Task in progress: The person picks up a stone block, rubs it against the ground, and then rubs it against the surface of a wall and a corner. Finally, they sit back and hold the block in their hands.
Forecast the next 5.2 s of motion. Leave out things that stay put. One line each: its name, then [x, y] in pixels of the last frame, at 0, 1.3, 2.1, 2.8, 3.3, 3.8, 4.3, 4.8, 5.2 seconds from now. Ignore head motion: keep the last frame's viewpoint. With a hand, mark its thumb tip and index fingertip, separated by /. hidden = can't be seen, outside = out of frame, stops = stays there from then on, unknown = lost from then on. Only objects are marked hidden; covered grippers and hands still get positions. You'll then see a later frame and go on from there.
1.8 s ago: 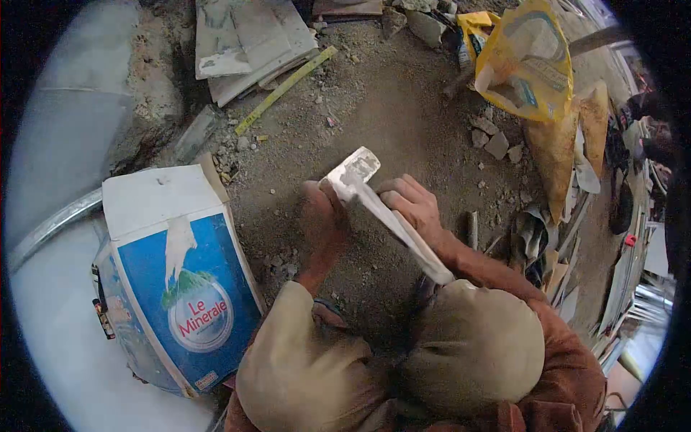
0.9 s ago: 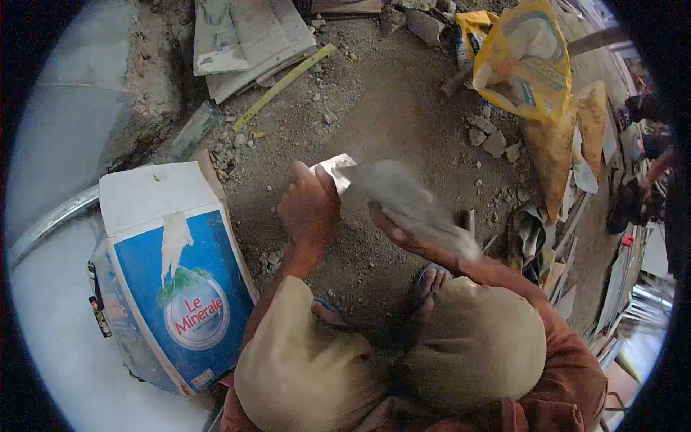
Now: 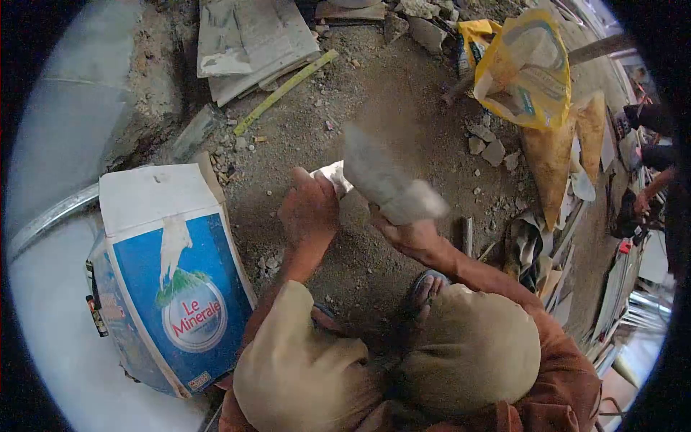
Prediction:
small white stone block: [334, 178] [332, 182] [332, 184] [326, 160] [300, 147] [196, 162] hidden hidden [37, 123]
flat gray rectangular tile: [387, 178] [391, 175] [392, 188] [432, 128] [401, 139] [401, 139] [401, 139] [401, 139] hidden
left hand: [324, 175]/[310, 181] [321, 174]/[307, 180] [321, 179]/[307, 185] [296, 176]/[303, 186] [279, 179]/[291, 184] [115, 241]/[123, 206] unknown
right hand: [379, 214]/[377, 200] [367, 208]/[368, 179] [366, 213]/[366, 186] [396, 165]/[397, 158] [409, 162]/[437, 136] [199, 195]/[182, 123] unknown

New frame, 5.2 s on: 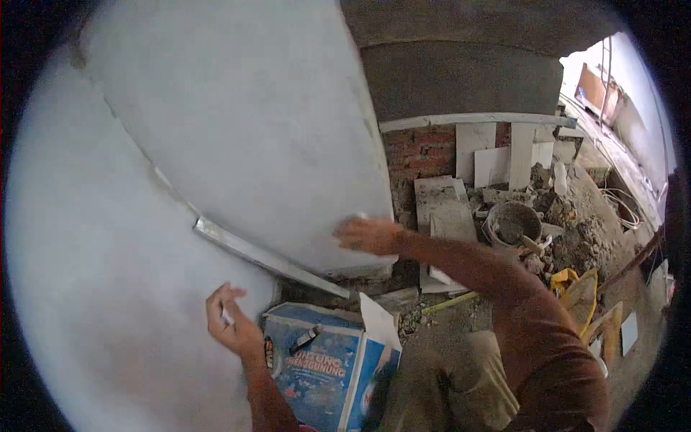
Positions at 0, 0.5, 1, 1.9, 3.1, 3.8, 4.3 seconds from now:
small white stone block: [354, 225] [432, 101] [352, 85] [370, 64] [383, 115] [420, 103] [388, 99]
left hand: [225, 291]/[228, 282] [370, 92]/[337, 63] [358, 96]/[332, 66] [357, 102]/[334, 70] [364, 94]/[335, 66] stops
right hand: [355, 240]/[335, 239] [428, 113]/[438, 93] [368, 101]/[368, 85] [360, 78]/[384, 55] [379, 117]/[386, 90] [436, 91]/[410, 85] [407, 92]/[387, 87]

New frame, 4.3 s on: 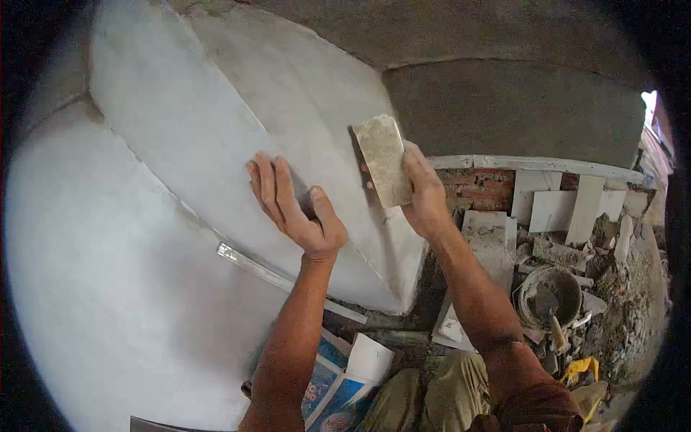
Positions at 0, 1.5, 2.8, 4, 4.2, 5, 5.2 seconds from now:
small white stone block: [383, 161] [375, 183] [371, 109] [385, 126] [337, 165] [361, 166] [361, 124]
left hand: [315, 186]/[278, 154] [326, 179]/[277, 155] [307, 204]/[277, 159] [304, 205]/[280, 157] [305, 204]/[280, 157] [303, 206]/[277, 162] [300, 208]/[277, 163]
right hand: [407, 152]/[388, 140] [370, 189]/[374, 165] [354, 140]/[365, 120] [368, 144]/[379, 124] [369, 152]/[381, 136] [360, 179]/[370, 152] [360, 134]/[375, 119]

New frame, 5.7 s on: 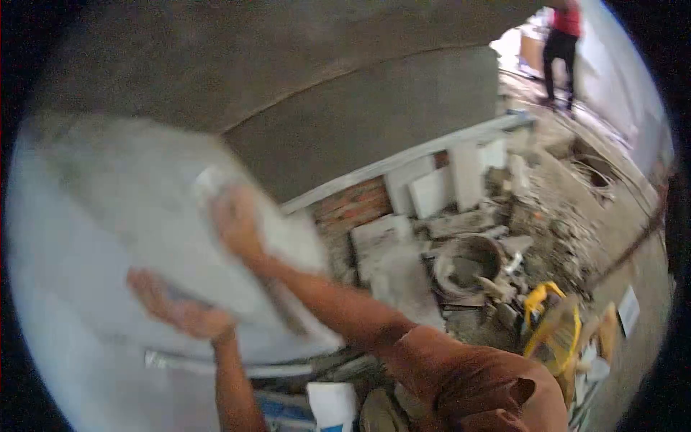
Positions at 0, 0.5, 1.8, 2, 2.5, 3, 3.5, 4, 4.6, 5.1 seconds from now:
small white stone block: [213, 189] [203, 249] [199, 209] [205, 236] [187, 207] [197, 228] [163, 174] [238, 245] [177, 196] [148, 156]
left hand: [193, 302]/[154, 272] [176, 300]/[144, 265] [180, 299]/[147, 266] [179, 298]/[147, 264] [179, 305]/[146, 270] [178, 305]/[147, 269] [178, 302]/[147, 270] [180, 304]/[150, 273] [178, 296]/[147, 267] [177, 294]/[146, 263]
right hand: [215, 212]/[221, 198] [210, 253]/[210, 238] [210, 235]/[205, 210] [202, 248]/[194, 220] [194, 237]/[189, 206] [209, 235]/[209, 203] [174, 208]/[180, 182] [245, 259]/[245, 226] [187, 225]/[189, 201] [169, 199]/[174, 173]

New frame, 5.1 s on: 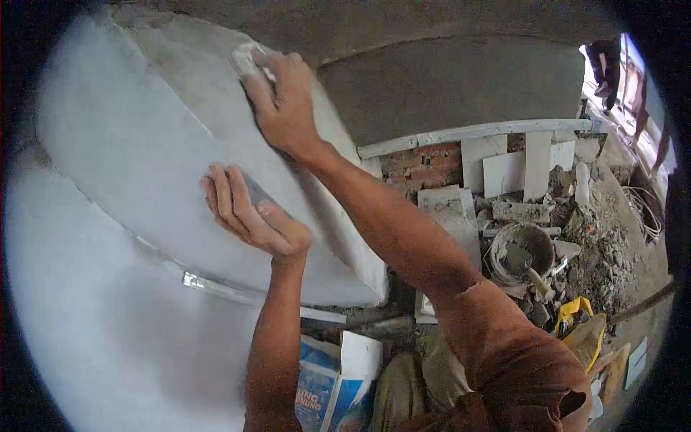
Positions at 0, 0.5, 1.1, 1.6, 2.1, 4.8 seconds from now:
small white stone block: [253, 65] [383, 186] [345, 108] [306, 113] [287, 160] hidden
right hand: [268, 108]/[277, 86] [412, 160]/[368, 159] [334, 129]/[344, 103] [297, 141]/[307, 110] [293, 169]/[303, 137] [304, 135]/[322, 108]

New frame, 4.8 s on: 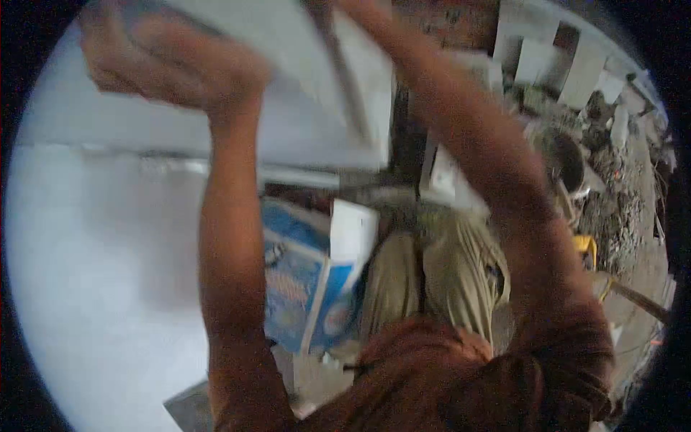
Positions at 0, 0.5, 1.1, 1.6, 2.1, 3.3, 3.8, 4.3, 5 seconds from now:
left hand: [171, 11]/outside [145, 26]/outside [156, 26]/[115, 1] [153, 25]/[113, 4] [154, 15]/outside [161, 16]/[106, 4] [154, 29]/outside [149, 32]/outside [147, 29]/outside

